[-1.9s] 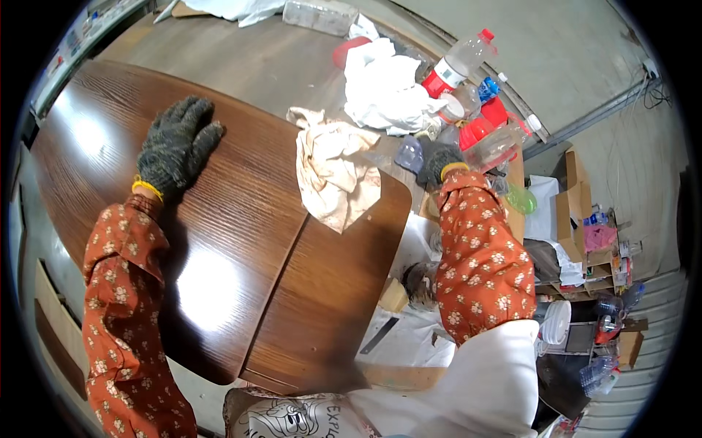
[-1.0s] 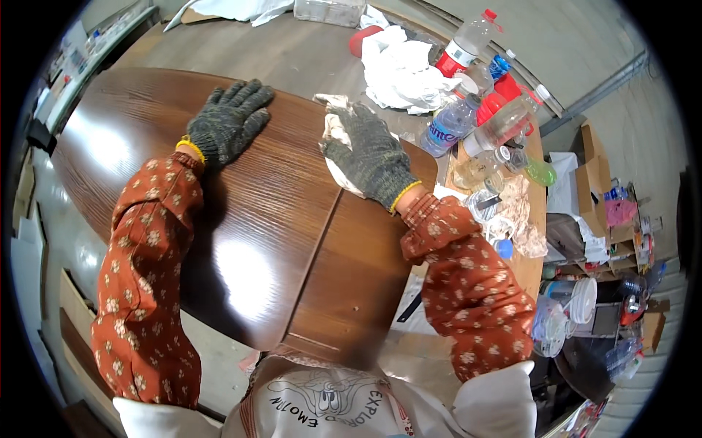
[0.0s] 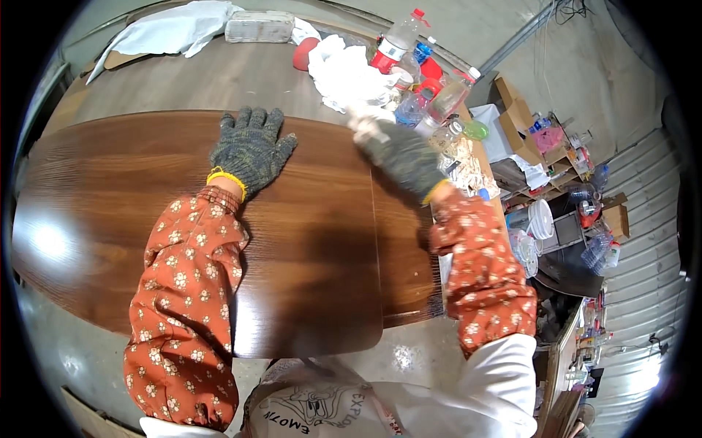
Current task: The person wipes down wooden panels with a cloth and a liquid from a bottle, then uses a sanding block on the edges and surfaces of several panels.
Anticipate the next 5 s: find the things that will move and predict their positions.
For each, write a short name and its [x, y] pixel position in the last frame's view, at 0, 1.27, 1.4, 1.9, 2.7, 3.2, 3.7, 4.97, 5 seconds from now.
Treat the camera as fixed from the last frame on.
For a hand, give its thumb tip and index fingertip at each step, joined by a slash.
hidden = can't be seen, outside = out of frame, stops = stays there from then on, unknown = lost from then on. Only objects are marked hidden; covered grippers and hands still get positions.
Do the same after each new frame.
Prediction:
stained beige cloth: [366, 124] [394, 134] [390, 150] [397, 135] [388, 123] [396, 229] [435, 231] [418, 238] [419, 238]
clear plastic bottle with blue label: [412, 107] [412, 107] [412, 107] [412, 107] [412, 107] [412, 107] [412, 107] [446, 138] [447, 138]
left hand: [288, 139]/[274, 114] [289, 138]/[276, 114] [277, 137]/[268, 112] [284, 137]/[276, 111] [282, 141]/[269, 115] [397, 219]/[395, 188] [400, 107]/[384, 92] [446, 164]/[466, 155] [448, 169]/[467, 159]
right hand: [367, 136]/[364, 129] [370, 159]/[373, 148] [359, 196]/[357, 190] [365, 162]/[366, 156] [375, 138]/[378, 132] [417, 245]/[454, 202] [483, 228]/[469, 205] [427, 233]/[441, 198] [428, 234]/[443, 198]

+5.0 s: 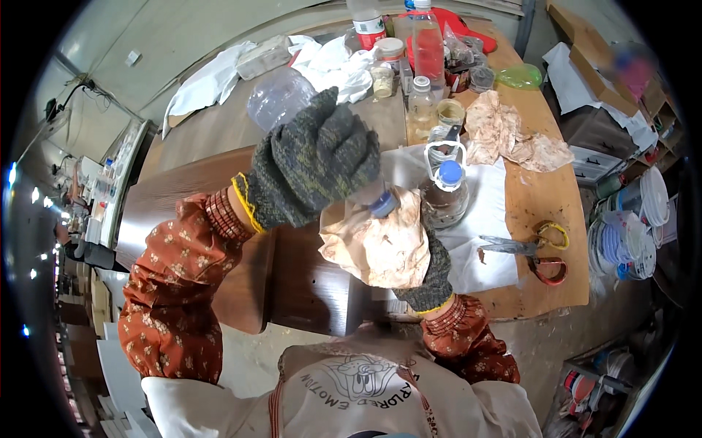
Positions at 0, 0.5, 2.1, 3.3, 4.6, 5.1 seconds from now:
stained beige cloth: [376, 240] [376, 242] [429, 238] [235, 342] [283, 304] [234, 343]
clear plastic bottle with blue label: [313, 132] [331, 132] [367, 106] stops
curved brown wooden panel: [186, 216] [186, 216] [203, 240] [189, 289] [196, 290] [186, 293]
left hand: [340, 163]/[368, 141] [358, 165]/[388, 149] [274, 159]/[274, 144] [226, 352]/[226, 341] [198, 353]/[202, 346] [254, 347]/[233, 321]
right hand: [368, 236]/[379, 192] [382, 230]/[393, 204] [442, 257]/[465, 231] [245, 354]/[234, 340] [271, 299]/[271, 280] [241, 363]/[230, 348]

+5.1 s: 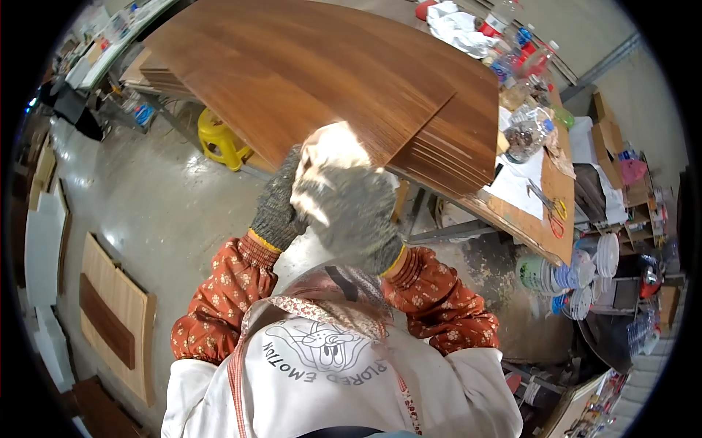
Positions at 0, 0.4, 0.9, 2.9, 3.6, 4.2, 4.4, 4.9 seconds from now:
stained beige cloth: [330, 163] [413, 114] [419, 156] [285, 117] [256, 110] [241, 121] [243, 97] [249, 104]
curved brown wooden panel: [298, 76] [321, 52] [341, 51] [334, 59] stops
left hand: [314, 195]/[301, 153] [368, 167]/[371, 126] [370, 161]/[368, 127] [286, 116]/[296, 101] [275, 109]/[266, 89] [255, 120]/[247, 103] [258, 109]/[246, 96] [254, 114]/[249, 89]
right hand: [320, 198]/[311, 172] [400, 140]/[402, 119] [394, 174]/[407, 153] [400, 86]/[403, 65] [396, 87]/[396, 67] [393, 89]/[392, 69] [395, 89]/[394, 68] [412, 97]/[404, 73]

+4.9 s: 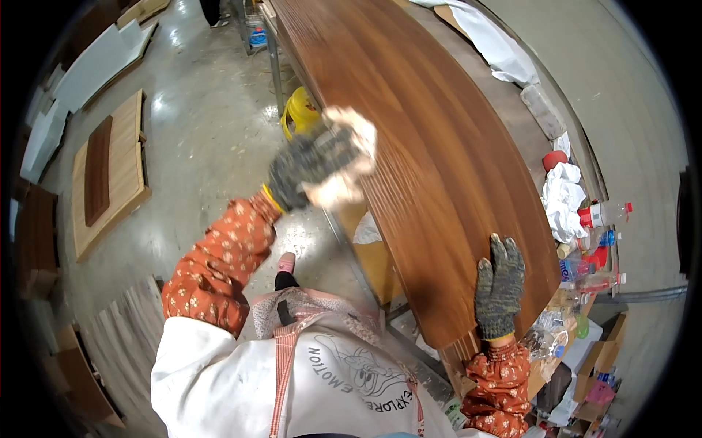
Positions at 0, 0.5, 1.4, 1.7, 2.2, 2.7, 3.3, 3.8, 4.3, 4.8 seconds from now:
stained beige cloth: [346, 159] [333, 108] [357, 167] [303, 128] [257, 152] [310, 119] [321, 135] [312, 123] [329, 123] [227, 163]
clear plastic bottle with blue label: [575, 269] [575, 269] [575, 269] [575, 269] [565, 258] [621, 220] [397, 125] [431, 128] [619, 239] [569, 266]
left hand: [343, 170]/[357, 145] [335, 126]/[350, 98] [359, 177]/[384, 149] [307, 148]/[310, 128] [231, 121]/[260, 110] [297, 104]/[298, 95] [318, 121]/[337, 118] [311, 80]/[342, 81] [313, 76]/[355, 85] [214, 120]/[249, 107]
right hand: [484, 263]/[496, 239] [497, 276]/[507, 254] [493, 272]/[509, 256] [545, 250]/[559, 246] [558, 233]/[561, 233] [631, 225]/[630, 213] [384, 156]/[384, 130] [393, 131]/[395, 114] [600, 217]/[606, 213] [563, 262]/[562, 262]

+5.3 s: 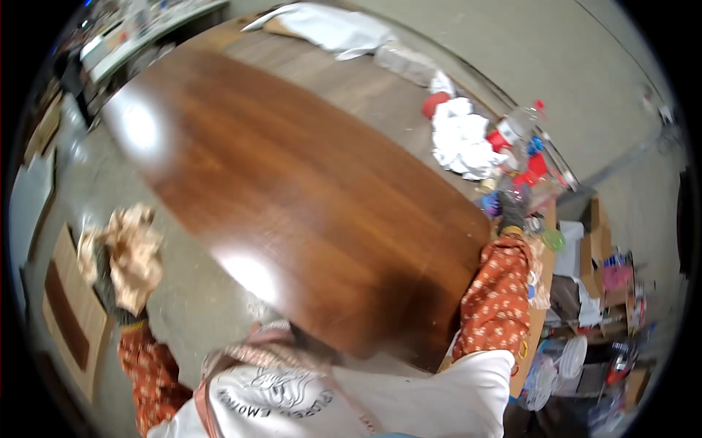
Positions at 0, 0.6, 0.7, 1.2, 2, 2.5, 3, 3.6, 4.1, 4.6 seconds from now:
stained beige cloth: [126, 256] [107, 265] [112, 250] [277, 289] [326, 318] [222, 261] [116, 159] [141, 168] [135, 170] [113, 131]
clear plastic bottle with blue label: [505, 200] [499, 187] stops
left hand: [106, 232]/[126, 211] [88, 256]/[98, 236] [94, 246]/[100, 225] [271, 306]/[277, 285] [322, 329]/[340, 318] [236, 280]/[225, 254] [127, 170]/[125, 149] [143, 189]/[144, 170] [141, 182]/[138, 163] [121, 136]/[119, 124]
right hand: [498, 197]/[512, 200] [502, 174]/[515, 172] [511, 173]/[527, 169] [429, 177]/[440, 159] [430, 165]/[441, 150] [405, 160]/[421, 149] [292, 97]/[310, 82] [297, 104]/[310, 85] [301, 103]/[313, 84] [302, 102]/[315, 84]

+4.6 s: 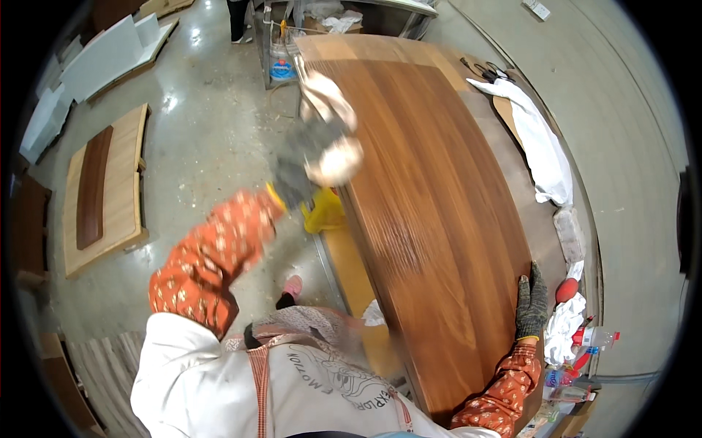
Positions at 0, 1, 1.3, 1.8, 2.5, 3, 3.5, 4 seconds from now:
stained beige cloth: [330, 126] [340, 158] [316, 82] [316, 60] [336, 61] [433, 239] [424, 268] [367, 150]
curved brown wooden panel: [430, 222] [430, 222] [430, 222] [430, 222] [430, 222] [430, 222] [422, 226] [438, 256]
left hand: [340, 145]/[344, 125] [329, 170]/[347, 149] [324, 103]/[333, 81] [313, 73]/[324, 56] [308, 52]/[322, 48] [367, 52]/[386, 48] [385, 84]/[397, 89] [385, 81]/[393, 92]
right hand: [524, 279]/[535, 264] [465, 144]/[483, 134] [465, 148]/[483, 139] [479, 157]/[492, 144] [372, 78]/[434, 74] [439, 251]/[502, 292] [407, 262]/[438, 273] [334, 154]/[365, 147]

